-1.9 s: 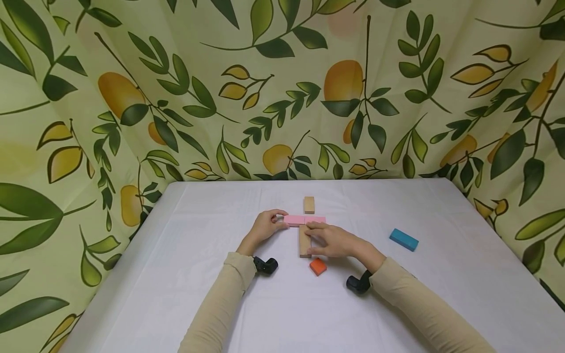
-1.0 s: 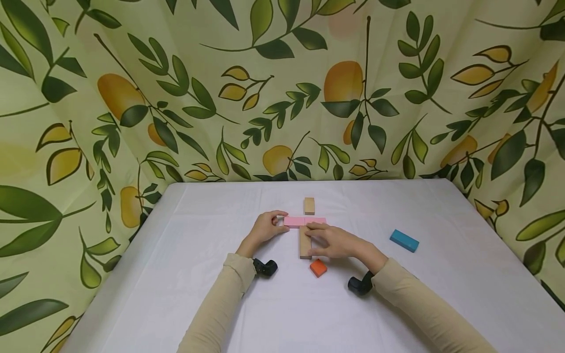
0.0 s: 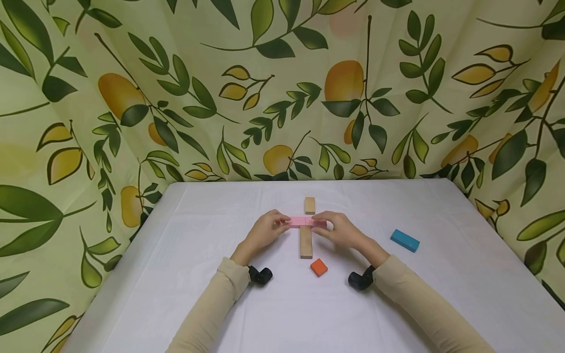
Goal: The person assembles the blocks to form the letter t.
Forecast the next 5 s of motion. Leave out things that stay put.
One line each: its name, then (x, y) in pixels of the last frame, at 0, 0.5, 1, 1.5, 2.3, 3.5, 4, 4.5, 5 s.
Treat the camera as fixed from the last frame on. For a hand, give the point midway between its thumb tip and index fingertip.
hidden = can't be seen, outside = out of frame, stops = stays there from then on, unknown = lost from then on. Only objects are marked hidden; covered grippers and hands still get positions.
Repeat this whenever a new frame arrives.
left hand: (293, 226) (299, 232) (309, 238) stops
right hand: (315, 226) (321, 217) (324, 212) (321, 208) (316, 206) (317, 208) stops

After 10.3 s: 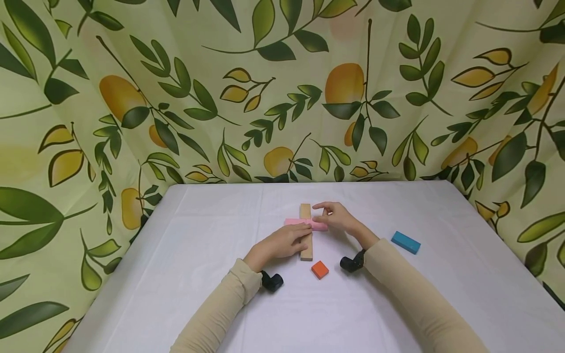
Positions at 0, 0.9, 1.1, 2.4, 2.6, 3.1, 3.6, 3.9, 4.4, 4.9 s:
right hand: (316, 215) (316, 220) (316, 222) (323, 241) (322, 249) (326, 258) (327, 269) (327, 273) stops

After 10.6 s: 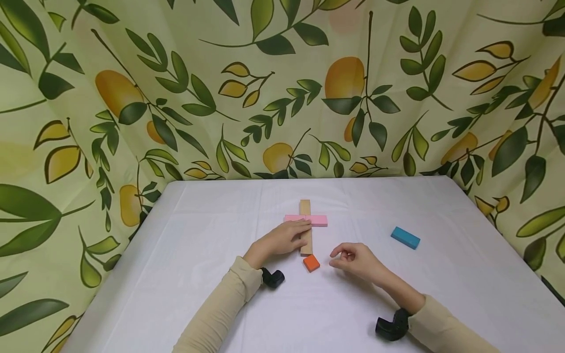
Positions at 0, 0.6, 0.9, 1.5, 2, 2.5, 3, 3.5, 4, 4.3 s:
right hand: (334, 264) (353, 256) (369, 249) (388, 244) (402, 239) (413, 240) stops

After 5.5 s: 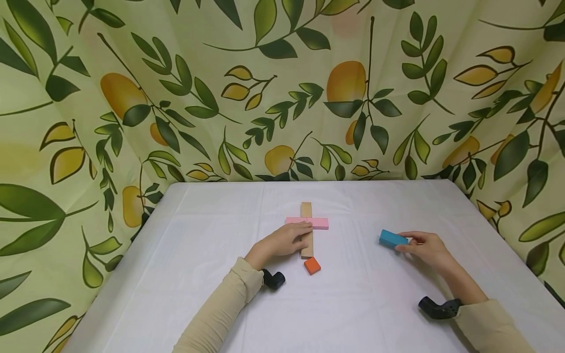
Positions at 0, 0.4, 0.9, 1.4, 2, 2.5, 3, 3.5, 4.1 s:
blue rectangular block: (394, 239) (389, 240) (382, 241) (375, 243) (365, 249) (358, 255) (354, 259) (348, 264) (342, 267)
right hand: (402, 244) (398, 243) (390, 245) (383, 246) (372, 252) (366, 259) (361, 262) (354, 266) (349, 271)

